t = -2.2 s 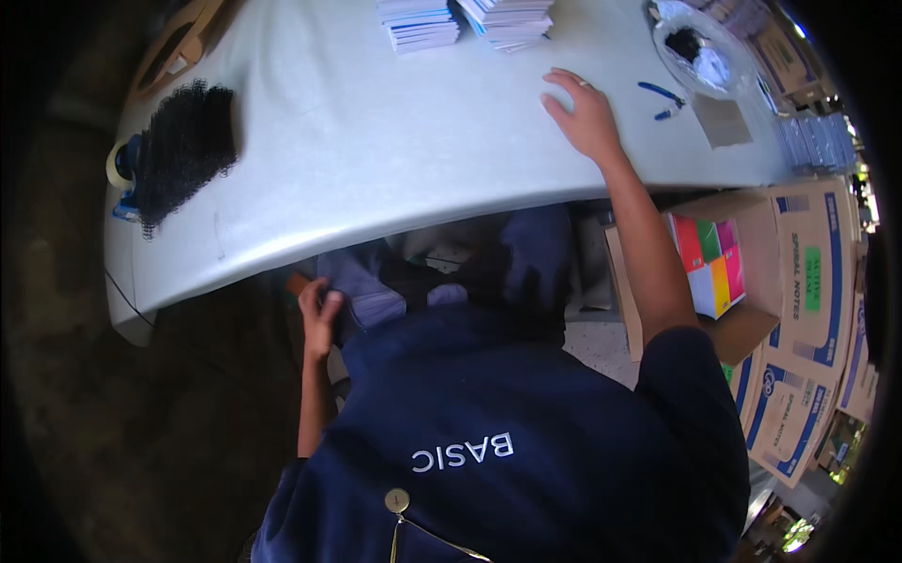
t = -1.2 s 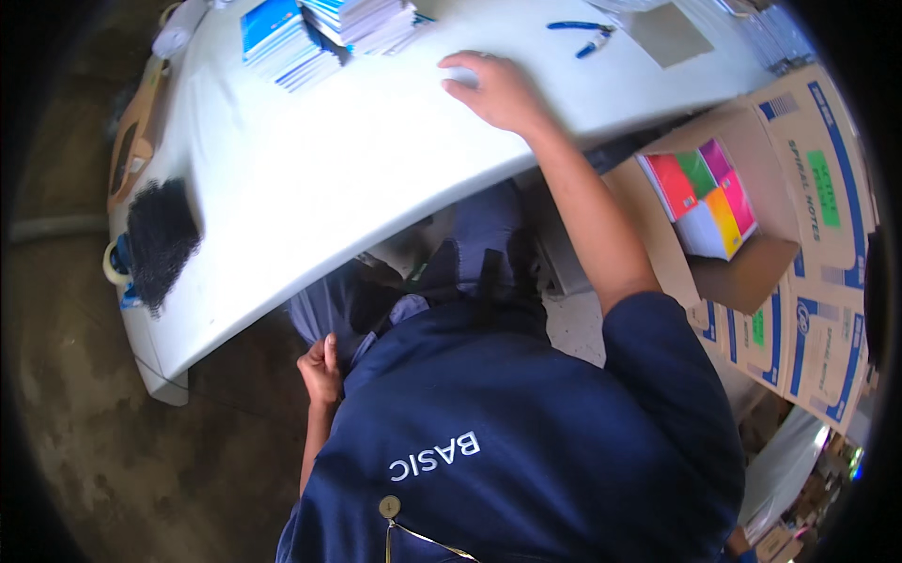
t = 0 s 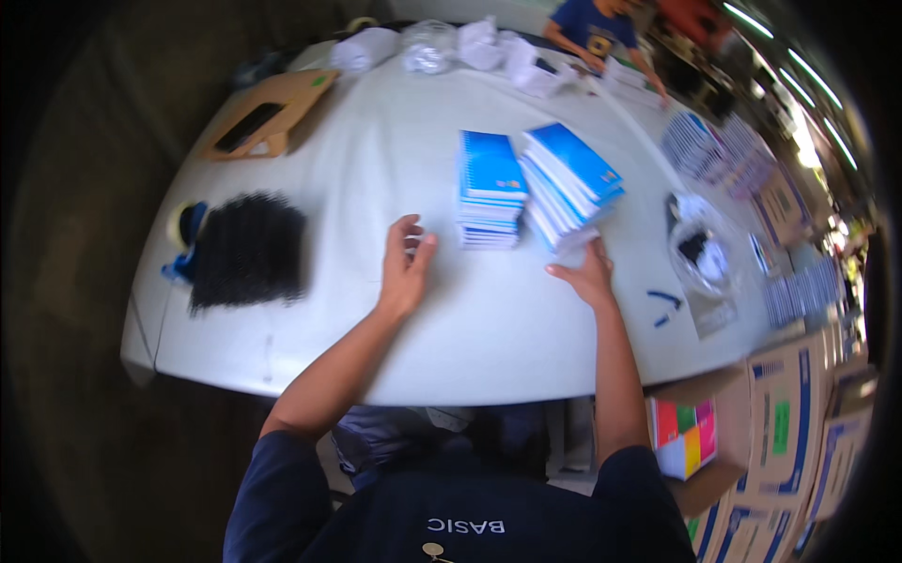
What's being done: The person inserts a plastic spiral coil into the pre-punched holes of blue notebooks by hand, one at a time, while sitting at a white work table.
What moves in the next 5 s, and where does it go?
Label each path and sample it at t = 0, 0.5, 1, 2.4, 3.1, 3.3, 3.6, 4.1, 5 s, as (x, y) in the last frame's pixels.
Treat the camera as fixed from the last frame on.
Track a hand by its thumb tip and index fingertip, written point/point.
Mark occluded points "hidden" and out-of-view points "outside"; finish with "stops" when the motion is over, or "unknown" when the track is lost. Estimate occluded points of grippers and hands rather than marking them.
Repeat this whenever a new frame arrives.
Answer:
tall stack of blue notebooks: (569, 190) (569, 190) (569, 190) (569, 190) (559, 194) (559, 195) (559, 196) (551, 202) (535, 204)
blue notebook: (574, 158) (574, 158) (574, 158) (574, 158) (573, 161) (572, 162) (572, 163) (572, 170) (521, 328)
left hand: (435, 238)/(416, 218) (303, 389)/(271, 378) outside (265, 490)/(221, 440) outside outside outside (458, 301)/(460, 268) (425, 347)/(426, 288)
right hand: (549, 269)/(582, 229) (573, 247)/(581, 222) (566, 235)/(571, 214) (546, 260)/(561, 234) (539, 262)/(564, 228) (538, 260)/(565, 227) (531, 258)/(560, 230) (511, 268)/(548, 252) (508, 326)/(505, 290)

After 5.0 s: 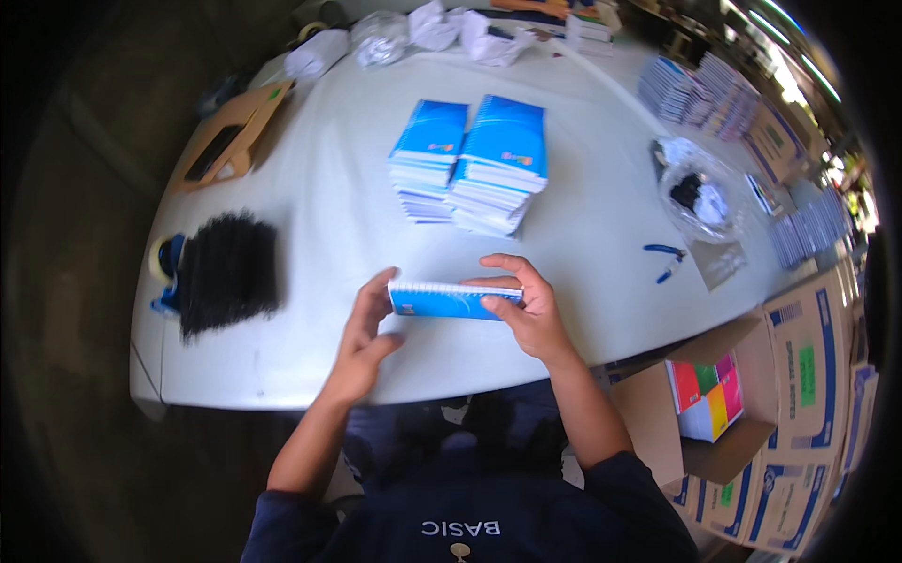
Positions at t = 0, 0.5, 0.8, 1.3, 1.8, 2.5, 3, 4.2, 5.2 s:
blue notebook: (454, 300) (414, 320) (419, 312) (422, 323) (421, 332) (424, 321) (411, 322) (434, 319) (412, 358)
bundle of black spiral coils: (228, 272) (228, 272) (228, 272) (228, 272) (228, 272) (221, 279) (194, 278) (201, 282) (201, 282)
black spiral coil: hidden hidden hidden hidden hidden hidden hidden (382, 300) (338, 320)
right hand: (485, 301)/(477, 264) (456, 316)/(449, 298) (463, 317)/(456, 296) (461, 309)/(456, 288) (458, 311)/(451, 288) (465, 319)/(455, 299) (461, 321)/(451, 301) (467, 314)/(454, 294) (442, 353)/(426, 334)

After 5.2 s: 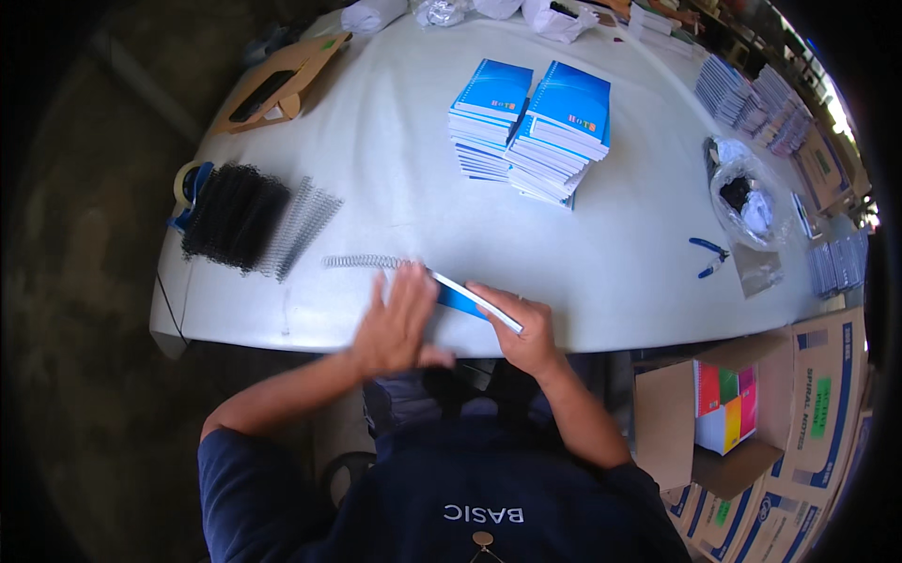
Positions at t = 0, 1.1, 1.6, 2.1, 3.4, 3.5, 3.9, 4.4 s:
blue notebook: (471, 300) (442, 328) (440, 341) (439, 333) (463, 311) (449, 311) (460, 307) (463, 311)
black spiral coil: (383, 263) (356, 295) (360, 320) (357, 294) (371, 283) (367, 279) (394, 272) (400, 277)
left hand: (449, 361)/(426, 281) (401, 313)/(376, 291) (428, 392)/(378, 322) (444, 368)/(395, 290) (473, 286)/(452, 287) (465, 259)/(444, 265) (479, 280)/(450, 230) (462, 320)/(477, 277)
right hand: (486, 310)/(474, 288) (445, 333)/(438, 311) (449, 342)/(431, 329) (448, 338)/(434, 319) (456, 312)/(457, 300) (473, 297)/(460, 296) (467, 311)/(456, 295) (463, 319)/(455, 300)

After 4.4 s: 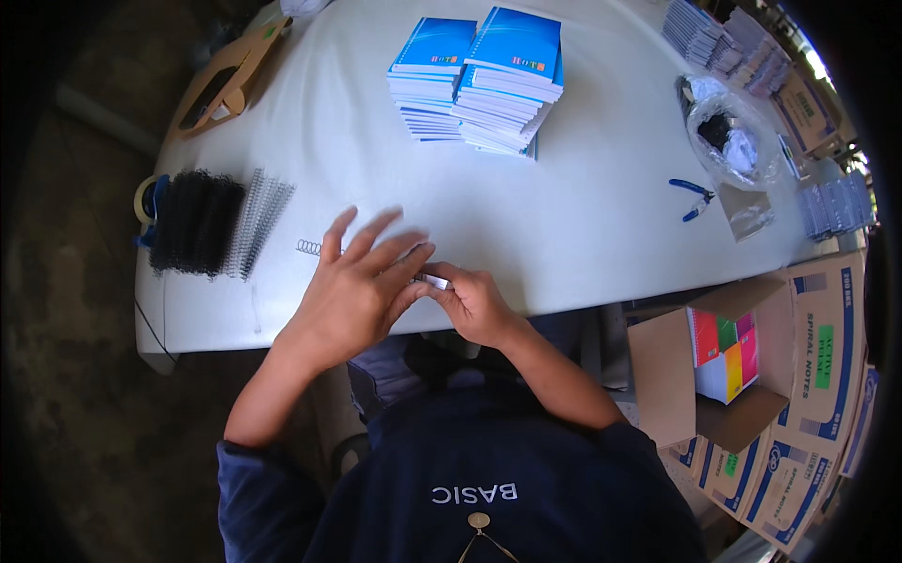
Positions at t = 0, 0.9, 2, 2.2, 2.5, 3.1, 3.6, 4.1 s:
blue notebook: (426, 283) (399, 290) (426, 265) (429, 260) (415, 259) (533, 215) stops
blue notebook: (516, 42) (516, 42) (516, 42) (516, 42) (516, 42) (561, 270) (451, 277) (444, 269)
black spiral coil: (352, 259) (342, 285) (370, 251) (371, 245) (362, 266) (445, 252) (521, 242) (521, 242)
left hand: (419, 294)/(427, 246) (410, 287)/(401, 273) (425, 273)/(429, 247) (429, 268)/(430, 249) (433, 268)/(423, 258) (488, 267)/(508, 245) (393, 285)/(405, 252) (247, 209)/(234, 215)
right hand: (423, 292)/(412, 273) (412, 287)/(413, 280) (422, 273)/(428, 258) (424, 268)/(428, 253) (429, 271)/(421, 264) (607, 243)/(545, 239) (471, 292)/(462, 250) (468, 275)/(453, 250)

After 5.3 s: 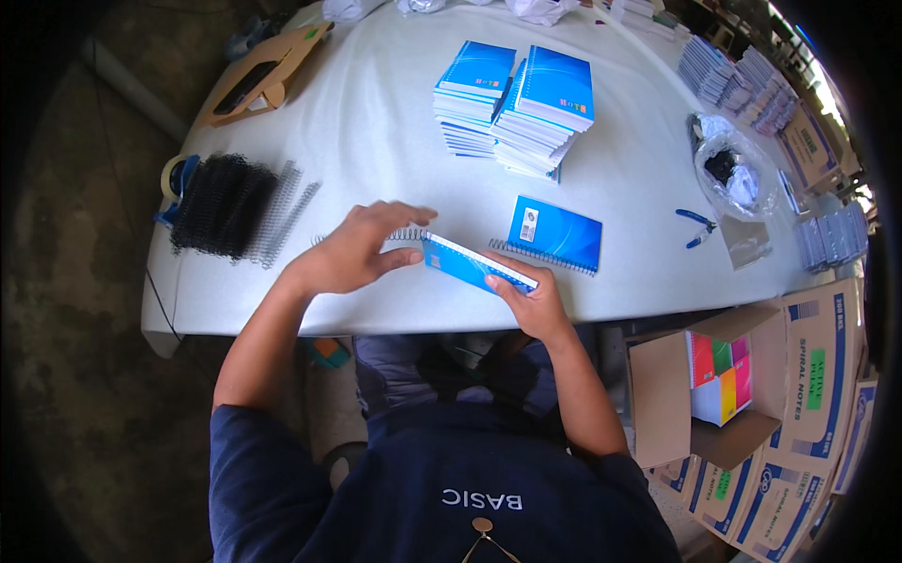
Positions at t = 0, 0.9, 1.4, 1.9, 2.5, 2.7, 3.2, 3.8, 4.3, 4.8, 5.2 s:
blue notebook: (476, 266) (424, 323) (430, 316) (433, 331) (435, 319) (391, 281) (454, 298) (562, 215) (596, 239) stops
blue notebook: (557, 82) (557, 82) (557, 82) (557, 82) (557, 82) (557, 82) (557, 82) (557, 82) (557, 82) (543, 318) (492, 257)
black spiral coil: (392, 235) (360, 296) (341, 284) (358, 294) (393, 286) (398, 275) (409, 278) (570, 191) (613, 221) stops
left hand: (422, 255)/(424, 233) (415, 343)/(364, 269) (418, 310)/(386, 265) (432, 373)/(409, 296) (465, 366)/(448, 306) (470, 336)/(471, 297) (456, 302)/(467, 287) (546, 272)/(548, 229) (552, 244)/(567, 213) (491, 303)/(525, 284) (311, 197)/(296, 199)
right hand: (488, 284)/(479, 259) (446, 323)/(426, 305) (433, 323)/(422, 299) (439, 333)/(417, 305) (436, 331)/(421, 299) (438, 303)/(429, 282) (436, 303)/(431, 291) (588, 278)/(625, 247) (601, 287)/(624, 266) (593, 262)/(550, 249) (506, 269)/(500, 243)

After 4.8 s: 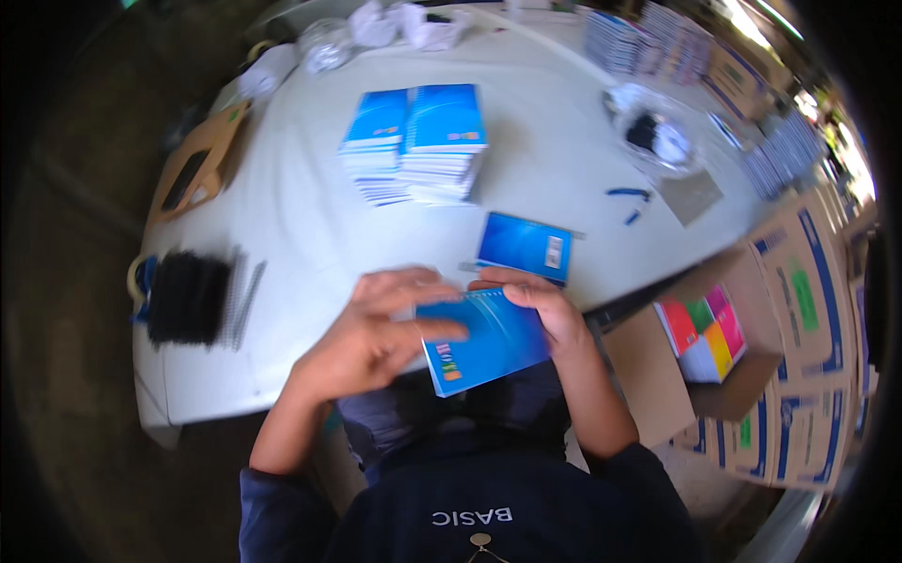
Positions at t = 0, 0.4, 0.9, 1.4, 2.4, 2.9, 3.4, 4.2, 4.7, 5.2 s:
blue notebook: (483, 339) (431, 293) (439, 286) (436, 292) (431, 312) (407, 356) (391, 344) (399, 350) (422, 339) (443, 327)
black spiral coil: hidden (256, 274) (370, 281) (340, 275) (346, 271) (312, 335) (345, 321) (337, 333) (370, 332) (391, 326)
black spiral coil: hidden hidden (278, 303) (278, 303) (349, 302) (265, 263) stops
left hand: (428, 339)/(451, 315) (261, 275)/(248, 280) (368, 279)/(367, 302) (372, 296)/(373, 278) (339, 323)/(331, 305) (410, 410)/(373, 342) (434, 429)/(404, 361) (441, 391)/(397, 315) (430, 347)/(435, 321) (444, 332)/(449, 317)
right hand: (519, 273)/(478, 272) (444, 302)/(433, 279) (452, 294)/(441, 273) (446, 299)/(435, 276) (450, 322)/(439, 300) (421, 352)/(393, 337) (419, 356)/(392, 330) (403, 364)/(385, 336) (411, 346)/(400, 335) (430, 345)/(425, 337)

